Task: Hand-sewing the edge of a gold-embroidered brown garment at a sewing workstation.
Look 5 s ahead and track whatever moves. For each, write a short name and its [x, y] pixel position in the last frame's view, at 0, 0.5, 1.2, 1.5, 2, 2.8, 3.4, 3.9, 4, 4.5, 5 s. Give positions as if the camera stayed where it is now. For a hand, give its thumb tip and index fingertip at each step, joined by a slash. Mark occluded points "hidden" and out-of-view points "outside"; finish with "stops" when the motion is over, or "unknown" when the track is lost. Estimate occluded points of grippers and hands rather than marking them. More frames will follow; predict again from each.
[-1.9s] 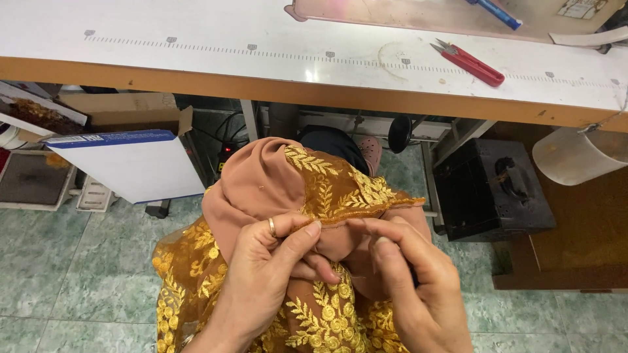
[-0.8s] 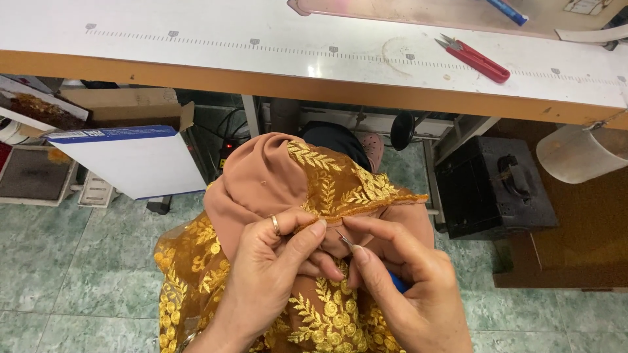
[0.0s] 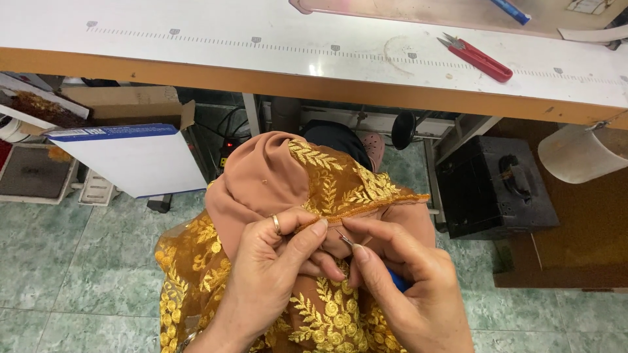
blue-handled seam ripper: [391, 276] [388, 274] [388, 277] [387, 277] [385, 277] [373, 269] hidden hidden hidden [387, 284] [384, 282]
left hand: [326, 227]/[337, 241] [324, 226]/[333, 242] [326, 227]/[337, 242] [328, 230]/[337, 246] [328, 229]/[337, 248] [330, 231]/[337, 249] [340, 244]/[342, 242] [345, 248]/[344, 243] [337, 239]/[338, 239] [323, 229]/[337, 240] [324, 231]/[337, 245]
right hand: [359, 253]/[344, 226] [355, 254]/[343, 226] [356, 255]/[343, 228] [355, 255]/[344, 228] [352, 256]/[342, 231] [345, 258]/[343, 224] [359, 235]/[342, 227] [378, 222]/[350, 224] [387, 225]/[359, 209] [354, 258]/[346, 230] [348, 259]/[346, 232]

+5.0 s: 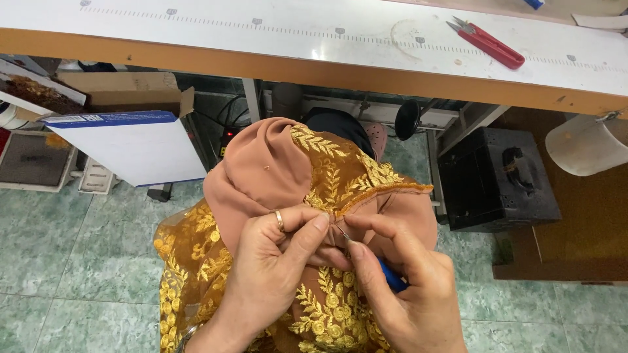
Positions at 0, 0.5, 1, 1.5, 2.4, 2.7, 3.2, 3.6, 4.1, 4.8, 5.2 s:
blue-handled seam ripper: [389, 275] [385, 272] [383, 269] [380, 270] [398, 271] [404, 272] [402, 277] [384, 276] stops
left hand: [327, 221]/[340, 236] [331, 223]/[343, 236] [329, 218]/[337, 244] [329, 218]/[339, 242] [336, 233]/[337, 228] [333, 230]/[338, 227] [322, 232]/[330, 230] [311, 225]/[324, 233] [314, 228]/[323, 234] [318, 229]/[322, 238] [319, 230]/[323, 240]
right hand: [352, 250]/[350, 223] [350, 249]/[350, 224] [348, 252]/[345, 225] [349, 244]/[346, 220] [420, 218]/[386, 209] [368, 238]/[354, 220] [365, 244]/[348, 228] [349, 247]/[337, 226] [343, 251]/[334, 230] stops

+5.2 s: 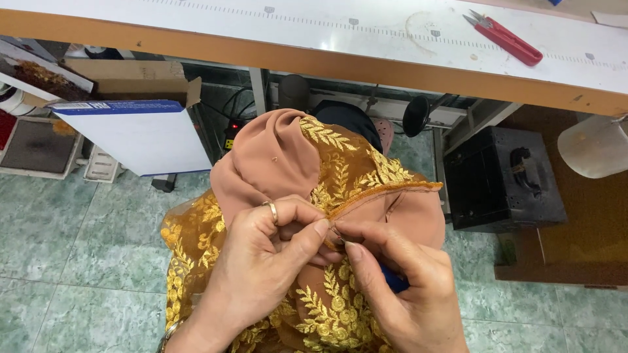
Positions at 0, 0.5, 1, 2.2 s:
right hand: [351, 249]/[341, 230] [352, 249]/[340, 231] [349, 247]/[342, 231] [395, 238]/[382, 225]

